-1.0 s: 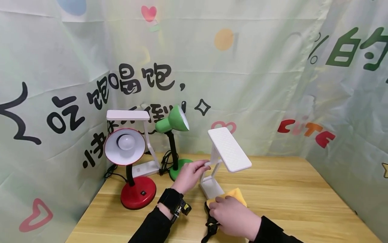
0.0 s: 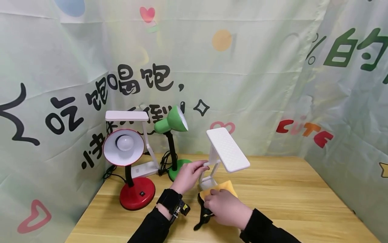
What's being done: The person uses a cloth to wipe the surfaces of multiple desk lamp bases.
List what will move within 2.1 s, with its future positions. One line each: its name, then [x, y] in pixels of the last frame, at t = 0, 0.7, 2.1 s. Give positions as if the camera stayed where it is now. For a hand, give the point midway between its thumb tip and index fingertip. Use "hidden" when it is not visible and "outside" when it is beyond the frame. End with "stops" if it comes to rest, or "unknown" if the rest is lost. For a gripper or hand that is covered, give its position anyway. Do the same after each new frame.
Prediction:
yellow cloth with black trim: [221, 191] [247, 200] [233, 187]
white folding desk lamp: [215, 165] [216, 166] [216, 175]
right hand: [219, 213] [246, 190] [230, 169]

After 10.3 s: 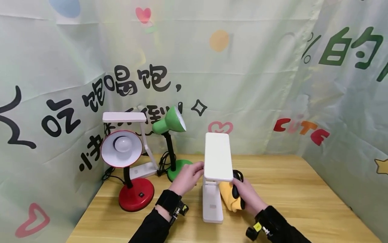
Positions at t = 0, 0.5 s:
yellow cloth with black trim: [231, 194] [239, 203]
right hand: [236, 182] [245, 194]

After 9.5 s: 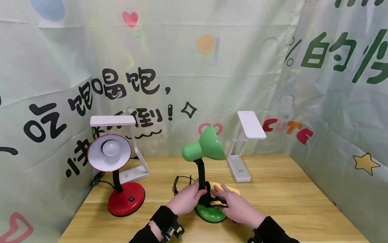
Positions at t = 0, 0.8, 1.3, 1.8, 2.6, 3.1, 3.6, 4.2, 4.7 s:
yellow cloth with black trim: [222, 192] [222, 191] [224, 209] [213, 209] [224, 196] [218, 187] [225, 201] [211, 211] [217, 210]
right hand: [223, 199] [224, 202] [222, 229] [212, 227] [226, 202] [221, 190] [227, 213] [214, 227] [225, 226]

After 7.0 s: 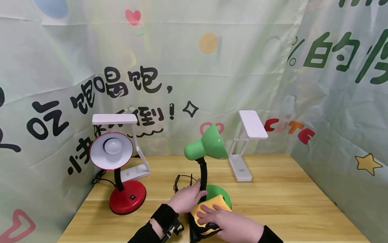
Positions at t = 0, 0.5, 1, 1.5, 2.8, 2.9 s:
yellow cloth with black trim: [210, 209] [215, 210] [226, 200] [219, 188] [220, 208] [217, 209]
right hand: [215, 228] [224, 227] [233, 202] [221, 190] [225, 224] [222, 226]

